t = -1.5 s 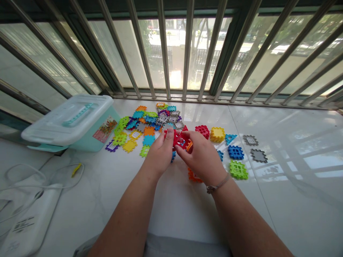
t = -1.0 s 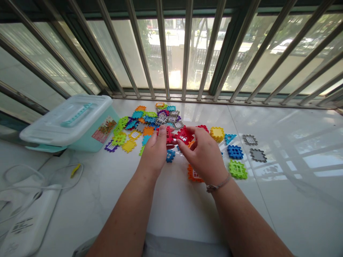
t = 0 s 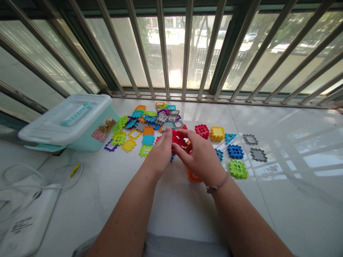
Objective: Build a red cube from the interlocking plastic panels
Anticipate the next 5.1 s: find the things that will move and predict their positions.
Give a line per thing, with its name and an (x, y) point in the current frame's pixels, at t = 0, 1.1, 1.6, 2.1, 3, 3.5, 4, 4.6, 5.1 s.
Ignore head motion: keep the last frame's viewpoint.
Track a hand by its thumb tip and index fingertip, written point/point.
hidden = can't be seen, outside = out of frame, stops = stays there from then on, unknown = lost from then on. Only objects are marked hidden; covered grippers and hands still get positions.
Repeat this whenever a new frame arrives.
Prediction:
right hand: (174, 145)/(176, 134) (172, 148)/(175, 134) (172, 148)/(175, 134) (173, 149)/(173, 135) (173, 153)/(173, 134) (176, 145)/(182, 125) (177, 146)/(181, 125) (178, 147)/(180, 128) (178, 148)/(180, 129)

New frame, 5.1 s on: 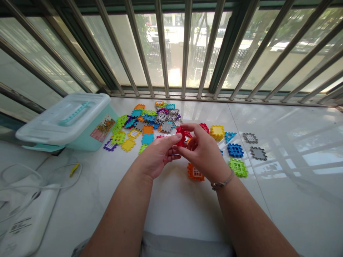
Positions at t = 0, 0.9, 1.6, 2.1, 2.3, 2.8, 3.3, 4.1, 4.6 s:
left hand: (183, 133)/(183, 140) (183, 132)/(185, 138) (176, 126)/(186, 135) (180, 127)/(182, 136) (181, 128)/(183, 135) (182, 130)/(183, 136) (186, 130)/(185, 136) stops
right hand: (178, 147)/(179, 128) (174, 145)/(177, 126) (172, 146)/(178, 128) (170, 146)/(179, 129) (171, 145)/(179, 130) (174, 140)/(180, 130) (179, 135)/(181, 131) stops

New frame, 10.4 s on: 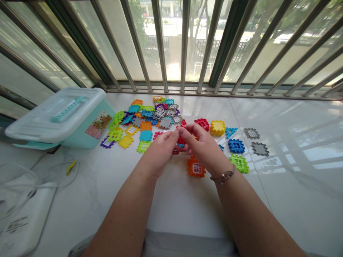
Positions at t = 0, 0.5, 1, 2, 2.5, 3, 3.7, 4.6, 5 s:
red interlocking plastic panels: (181, 140) (181, 141) (181, 140) (181, 132) stops
right hand: (177, 128)/(178, 131) (177, 128)/(178, 131) (177, 128)/(178, 132) (171, 141)/(180, 130) stops

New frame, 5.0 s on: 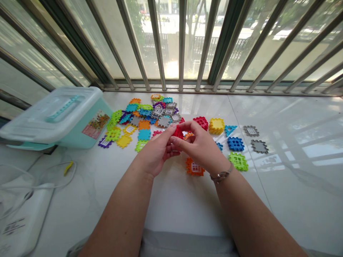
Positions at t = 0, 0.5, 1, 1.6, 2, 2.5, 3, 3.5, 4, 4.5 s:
right hand: (169, 139)/(177, 130) (169, 139)/(177, 131) (169, 139)/(176, 130) (169, 139)/(176, 131) (170, 139)/(175, 131) (170, 140)/(175, 132) (170, 140)/(175, 132) (170, 140)/(175, 132) (170, 142)/(174, 132) (168, 149)/(171, 130)

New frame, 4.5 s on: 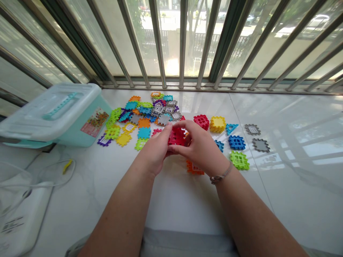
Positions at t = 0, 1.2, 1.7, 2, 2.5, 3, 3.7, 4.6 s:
red interlocking plastic panels: (177, 136) (179, 137) (182, 130) (242, 106) (231, 119) (180, 138) (170, 138) (174, 132)
left hand: (174, 121)/(182, 131) (180, 121)/(183, 136) (161, 106)/(186, 126) (146, 104)/(174, 119) (148, 104)/(173, 121) (179, 118)/(183, 130) (164, 111)/(183, 124) (176, 122)/(174, 123)
right hand: (168, 147)/(172, 128) (174, 145)/(172, 129) (175, 138)/(178, 118) (244, 103)/(216, 86) (234, 124)/(205, 93) (173, 149)/(169, 130) (170, 148)/(166, 131) (176, 136)/(171, 122)

